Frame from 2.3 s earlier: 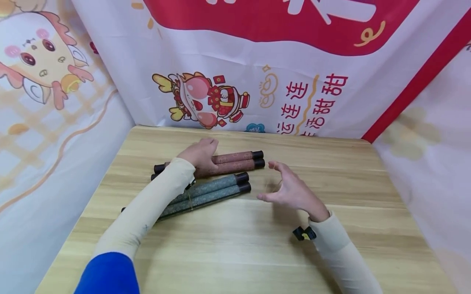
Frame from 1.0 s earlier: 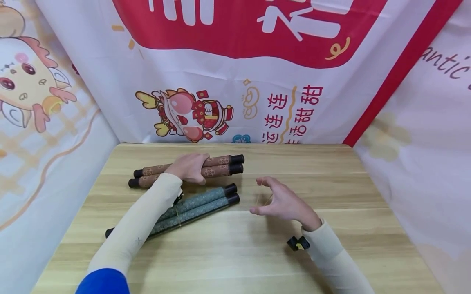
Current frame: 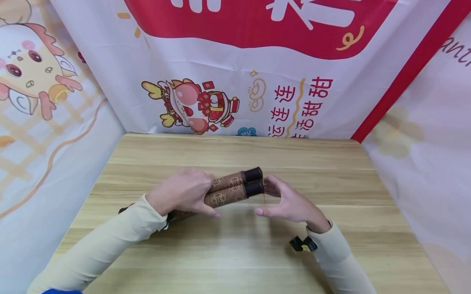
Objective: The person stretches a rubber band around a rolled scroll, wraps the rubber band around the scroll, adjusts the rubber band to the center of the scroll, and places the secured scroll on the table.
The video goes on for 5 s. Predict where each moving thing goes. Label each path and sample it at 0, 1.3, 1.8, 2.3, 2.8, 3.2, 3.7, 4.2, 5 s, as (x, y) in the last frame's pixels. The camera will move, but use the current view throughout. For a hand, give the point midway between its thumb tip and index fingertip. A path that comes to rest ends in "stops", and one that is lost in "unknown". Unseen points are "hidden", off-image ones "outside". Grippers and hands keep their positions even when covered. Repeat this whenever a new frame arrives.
brown patterned rolled scroll: (197, 198) (201, 234) (198, 232) (197, 232) stops
thin yellow rubber band: (263, 196) (246, 215) (246, 213) (243, 213) (242, 210) (241, 203) stops
left hand: (209, 203) (217, 235) (236, 222) (231, 214) (237, 212) (235, 201) (240, 196) (242, 196) (246, 206)
right hand: (252, 193) (241, 218) (237, 217) (238, 216) (235, 216) (235, 216) (233, 212) (234, 207) (238, 201)

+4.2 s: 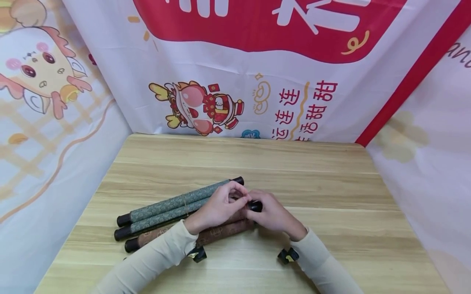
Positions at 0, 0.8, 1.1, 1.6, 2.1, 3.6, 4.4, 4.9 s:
brown patterned rolled scroll: (199, 232) (198, 232) (197, 232) (198, 231) (199, 232) (204, 241) (206, 237) (207, 229)
thin yellow rubber band: (247, 202) (246, 203) (245, 210) (242, 209) (247, 210) (258, 211) (252, 210) (260, 212)
left hand: (245, 196) (250, 207) (239, 216) (242, 215) (247, 216) (248, 229) (239, 224) (236, 213)
right hand: (237, 207) (242, 202) (236, 200) (231, 194) (236, 190) (265, 206) (279, 215) (283, 229)

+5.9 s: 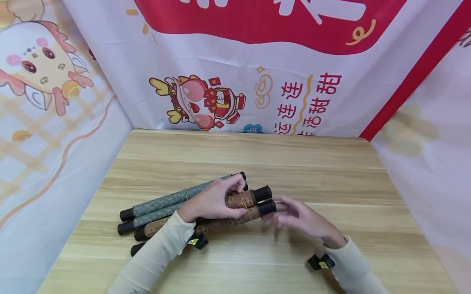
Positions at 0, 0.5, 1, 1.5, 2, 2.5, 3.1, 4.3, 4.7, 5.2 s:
brown patterned rolled scroll: (208, 220) (204, 221) (212, 217) (213, 215) (222, 212) (228, 208) (225, 210) (226, 209) (221, 212) (197, 184)
thin yellow rubber band: (254, 203) (247, 205) (247, 204) (243, 204) (240, 204) (237, 205) hidden (215, 213) (211, 215) (195, 182)
left hand: (241, 202) (254, 207) (248, 207) (261, 199) (256, 202) (242, 207) (272, 191) (219, 210) (214, 211) (198, 182)
right hand: (265, 209) (253, 193) (261, 188) (263, 185) (271, 183) (275, 179) (273, 181) (274, 182) (273, 186) (275, 188)

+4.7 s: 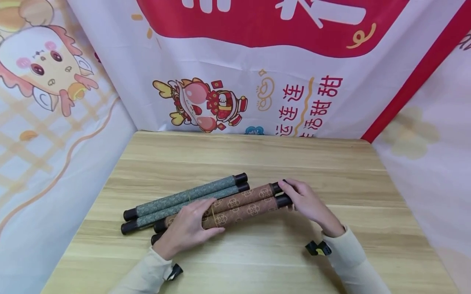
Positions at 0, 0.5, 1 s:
brown patterned rolled scroll: (223, 212) (199, 184) (192, 168)
thin yellow rubber band: (213, 216) (198, 183) (193, 168)
left hand: (216, 212) (200, 183) (194, 169)

